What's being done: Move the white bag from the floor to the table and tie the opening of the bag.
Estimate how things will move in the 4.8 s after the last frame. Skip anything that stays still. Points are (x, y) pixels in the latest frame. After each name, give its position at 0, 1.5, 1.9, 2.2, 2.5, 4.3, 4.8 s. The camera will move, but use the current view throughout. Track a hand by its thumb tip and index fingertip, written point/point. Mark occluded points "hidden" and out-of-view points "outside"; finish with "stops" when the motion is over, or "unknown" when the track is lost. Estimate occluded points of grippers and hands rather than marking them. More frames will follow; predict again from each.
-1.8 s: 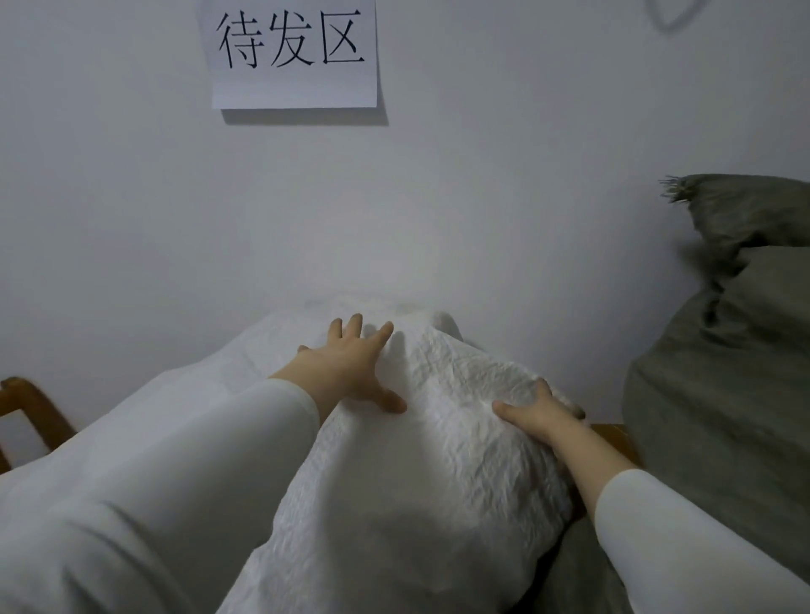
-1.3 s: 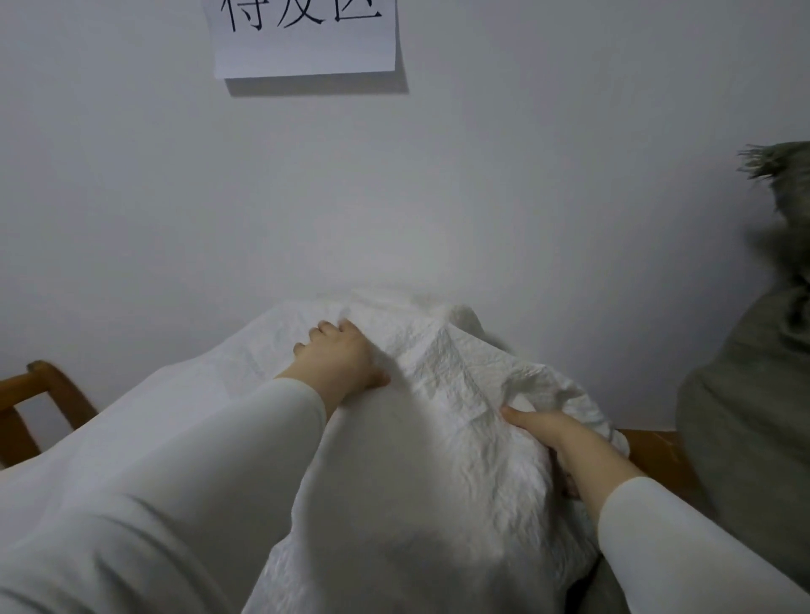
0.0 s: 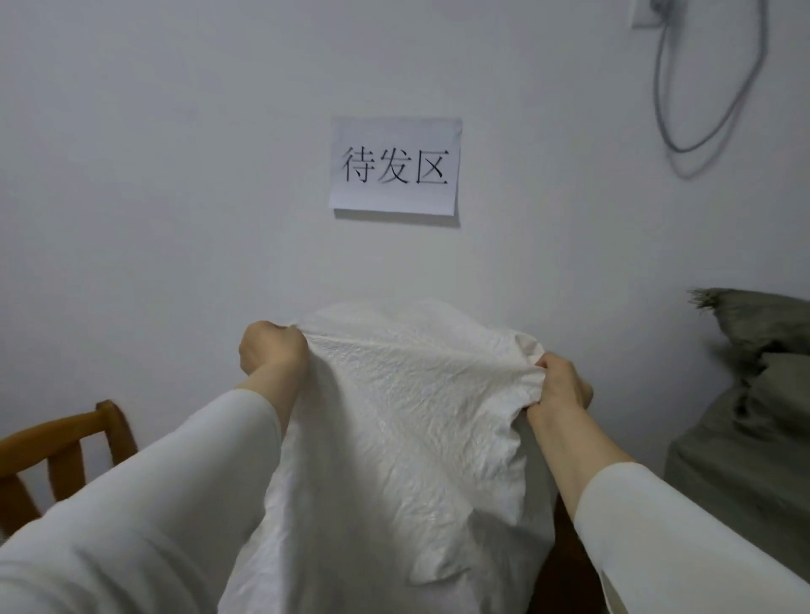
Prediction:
white woven bag: (399, 462) outside outside outside outside hidden hidden
left hand: (286, 330)/(288, 341) outside outside outside outside unknown

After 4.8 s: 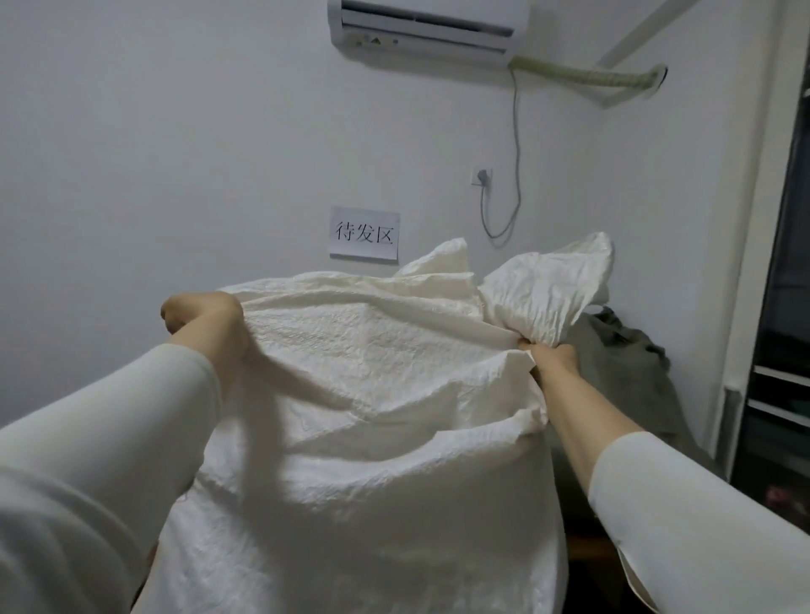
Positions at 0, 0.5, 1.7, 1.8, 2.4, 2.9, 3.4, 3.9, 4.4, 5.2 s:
white woven bag: (373, 449) outside outside outside outside (442, 596) (432, 595) (438, 587) (426, 587) (427, 590)
left hand: (224, 341)/(221, 354) (240, 507)/(218, 518) outside outside (485, 586)/(480, 510) (481, 517)/(489, 485) (476, 554)/(492, 535) (499, 502)/(480, 507) (463, 530)/(470, 507) (470, 523)/(451, 518)
right hand: (519, 348)/(536, 353) (553, 531)/(564, 528) outside outside (484, 592)/(481, 572) (496, 532)/(494, 517) (502, 528)/(502, 521) (508, 528)/(527, 509) (477, 528)/(492, 520) (467, 550)/(468, 528)

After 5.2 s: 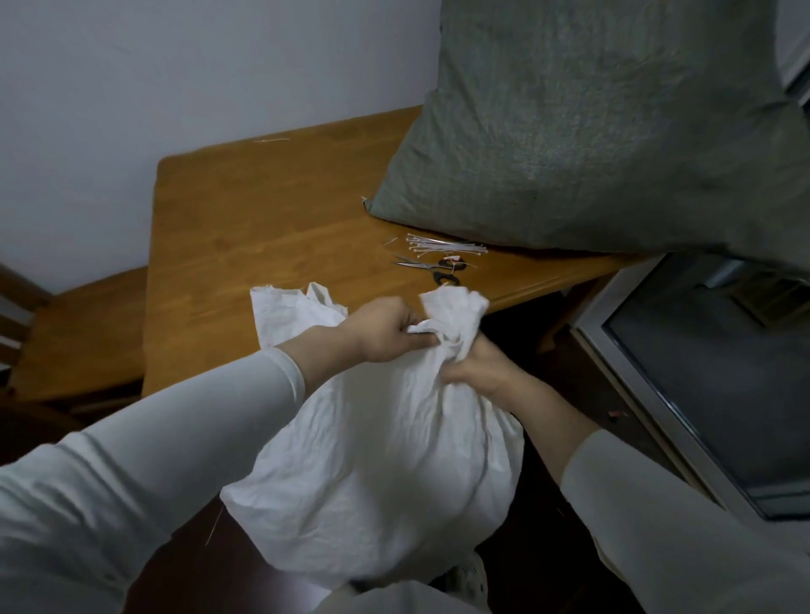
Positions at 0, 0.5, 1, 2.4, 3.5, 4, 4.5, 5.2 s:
white woven bag: (380, 449) (367, 450) (367, 453) (359, 453) (342, 452) (344, 447) (358, 454) (350, 466)
left hand: (435, 338)/(402, 345) (378, 359)/(389, 305) (372, 362)/(380, 367) (401, 361)/(397, 333) (270, 327)/(277, 267) (322, 319)/(344, 338) (362, 347)/(358, 355) (326, 330)/(369, 333)
right hand: (432, 373)/(430, 331) (409, 359)/(419, 334) (417, 370)/(427, 341) (373, 358)/(380, 330) (357, 379)/(362, 349) (375, 342)/(384, 329) (378, 344)/(385, 332) (340, 362)/(350, 337)

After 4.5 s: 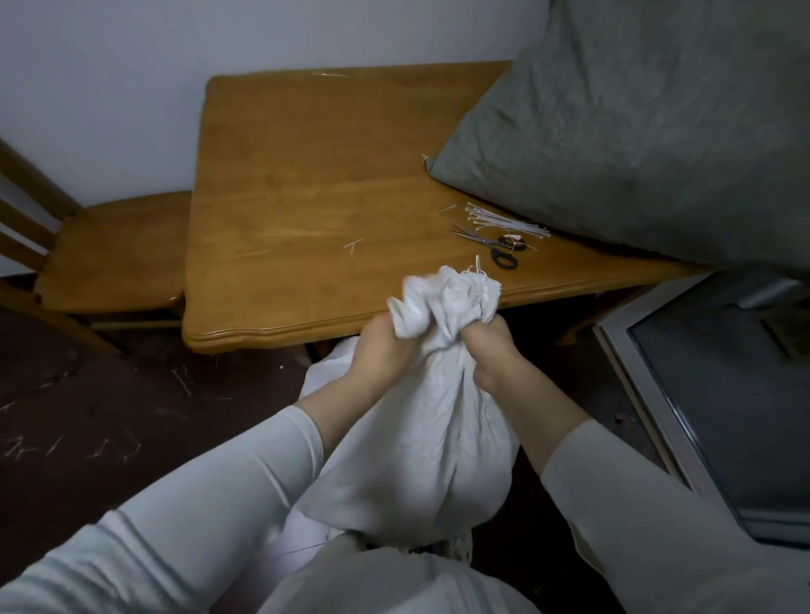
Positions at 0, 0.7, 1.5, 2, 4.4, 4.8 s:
white woven bag: (411, 424) (408, 437) (437, 411) (429, 414) (407, 408) (409, 410)
left hand: (436, 318)/(423, 325) (406, 294)/(444, 304) (461, 336)/(450, 329) (469, 351)/(431, 334) (451, 383)/(418, 347) (438, 369)/(429, 377)
right hand: (445, 317)/(449, 305) (406, 329)/(417, 305) (484, 333)/(478, 272) (440, 317)/(427, 314) (456, 368)/(451, 362) (442, 364)/(429, 350)

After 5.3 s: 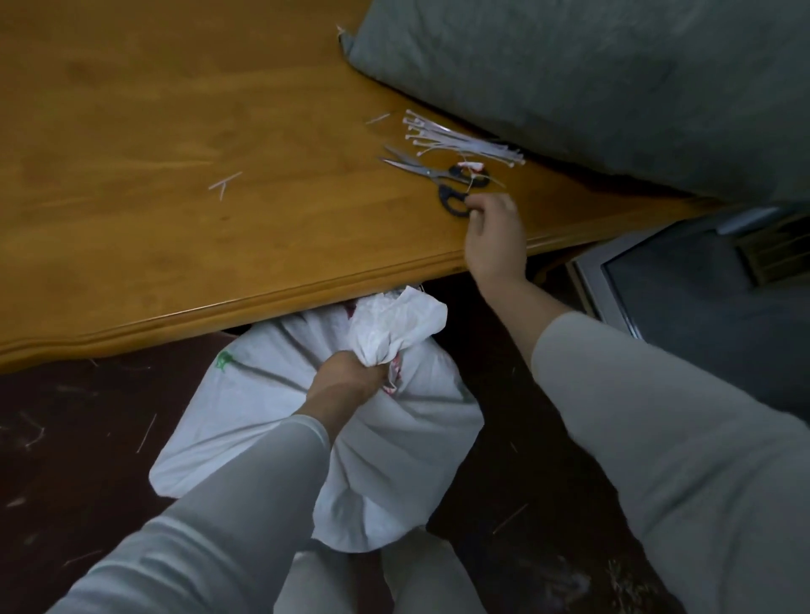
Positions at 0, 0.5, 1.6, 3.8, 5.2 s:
white woven bag: (342, 418) (358, 409) (350, 410) (348, 426) (327, 428)
single white zip tie: hidden hidden (448, 163) (378, 396) hidden
bunch of white zip ties: (462, 141) (450, 137) (380, 159) (380, 159) hidden
left hand: (388, 356)/(363, 365) (400, 343)/(373, 354) (397, 343)/(371, 354) (384, 375)/(371, 335) (301, 430)/(311, 423)
right hand: (478, 206)/(468, 193) (506, 177)/(497, 126) (478, 177)/(478, 176) (381, 383)/(378, 386) (324, 390)/(331, 397)

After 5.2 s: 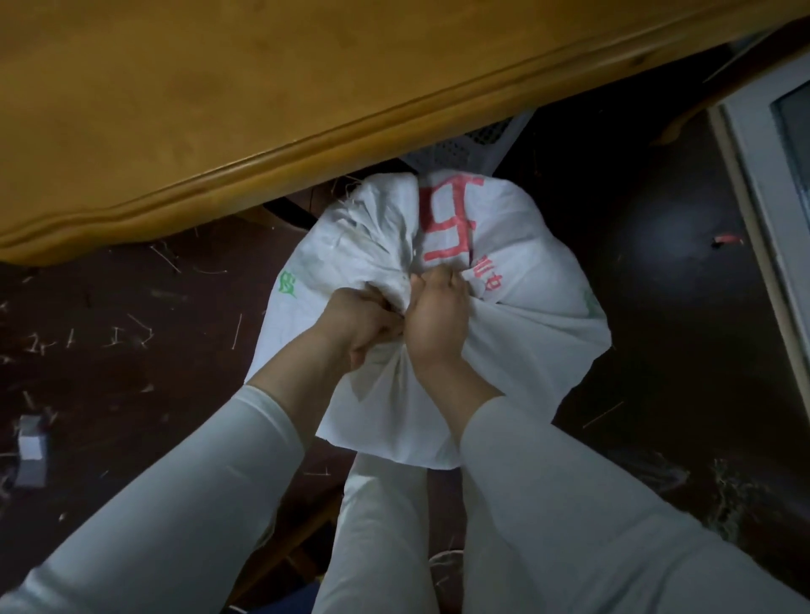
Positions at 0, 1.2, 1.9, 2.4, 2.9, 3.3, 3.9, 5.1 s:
white woven bag: (424, 323) (422, 328) (431, 350) (419, 330) (408, 327) (408, 338) (417, 333) (421, 336)
single white zip tie: hidden (432, 253) (428, 290) (428, 264) (419, 266) (424, 284) (429, 266) (430, 270)
left hand: (394, 326)/(406, 317) (429, 246)/(408, 248) (426, 302)/(421, 303) (429, 272)/(426, 271) (430, 269)/(428, 272) (421, 291)/(426, 285) (423, 274)/(427, 261) (421, 266)/(429, 249)
right hand: (416, 278)/(425, 287) (440, 255)/(427, 270) (426, 282)/(423, 286) (431, 270)/(432, 258) (427, 269)/(434, 274) (435, 285)/(438, 287) (435, 264)/(434, 266) (440, 275)/(434, 270)

